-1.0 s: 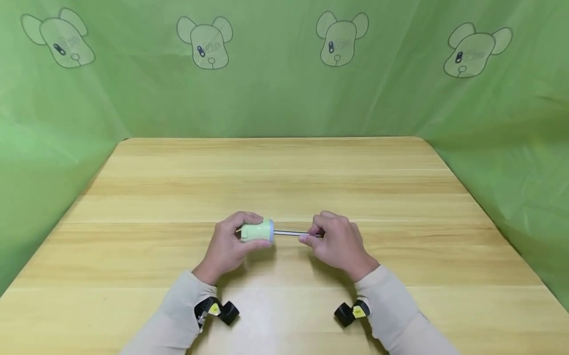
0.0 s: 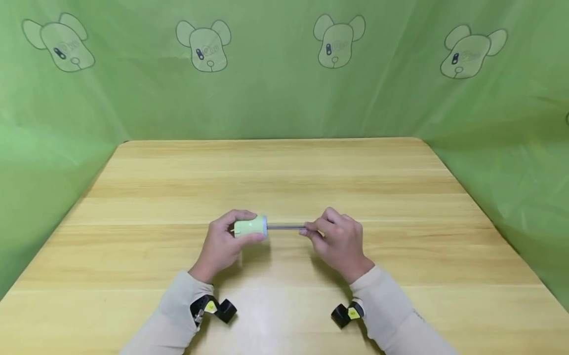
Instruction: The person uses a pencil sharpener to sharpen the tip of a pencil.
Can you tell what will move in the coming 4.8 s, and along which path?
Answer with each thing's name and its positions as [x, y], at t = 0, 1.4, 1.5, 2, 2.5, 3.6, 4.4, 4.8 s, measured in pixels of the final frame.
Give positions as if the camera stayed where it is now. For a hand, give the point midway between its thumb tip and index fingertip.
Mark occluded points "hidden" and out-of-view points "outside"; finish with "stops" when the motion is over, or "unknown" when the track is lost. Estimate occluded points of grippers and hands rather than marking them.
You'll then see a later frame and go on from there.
light green pencil sharpener with blue cap: [251, 228] [251, 228] [250, 228] [252, 229] [257, 231] [253, 231] [260, 235] [260, 236]
dark striped pencil: [303, 227] [303, 226] [302, 225] [304, 228] [308, 229] [305, 231] [311, 231] [312, 235]
left hand: [273, 227] [273, 227] [272, 226] [275, 229] [280, 235] [279, 233] [284, 236] [285, 238]
right hand: [317, 228] [319, 221] [318, 222] [317, 228] [319, 229] [314, 231] [310, 233] [312, 239]

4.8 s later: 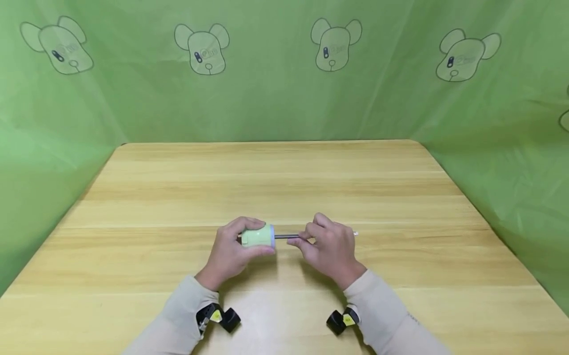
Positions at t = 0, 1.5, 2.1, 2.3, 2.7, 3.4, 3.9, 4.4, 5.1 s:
dark striped pencil: [309, 236] [308, 236] [304, 231] [305, 233] [307, 234] [300, 231] [308, 231] [302, 223] [309, 235]
left hand: [283, 239] [283, 237] [278, 233] [279, 234] [280, 236] [274, 231] [283, 234] [273, 222] [282, 240]
right hand: [309, 240] [328, 231] [310, 231] [311, 234] [310, 231] [311, 231] [316, 232] [310, 222] [312, 237]

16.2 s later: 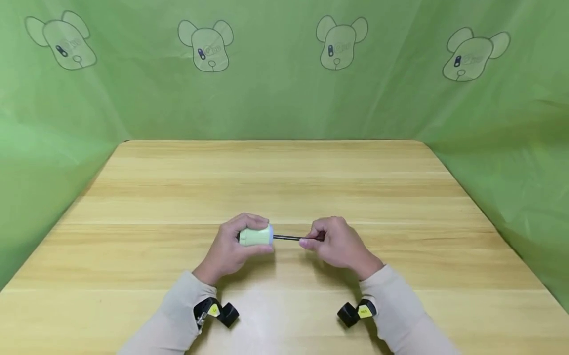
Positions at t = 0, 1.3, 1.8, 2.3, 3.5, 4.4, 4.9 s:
dark striped pencil: [308, 240] [305, 228] [308, 232] [303, 222] [310, 233] [310, 234] [308, 230]
left hand: [284, 237] [281, 229] [284, 231] [278, 224] [286, 234] stops
right hand: [318, 243] [312, 226] [312, 232] [311, 223] [313, 236] [311, 235] [312, 232]

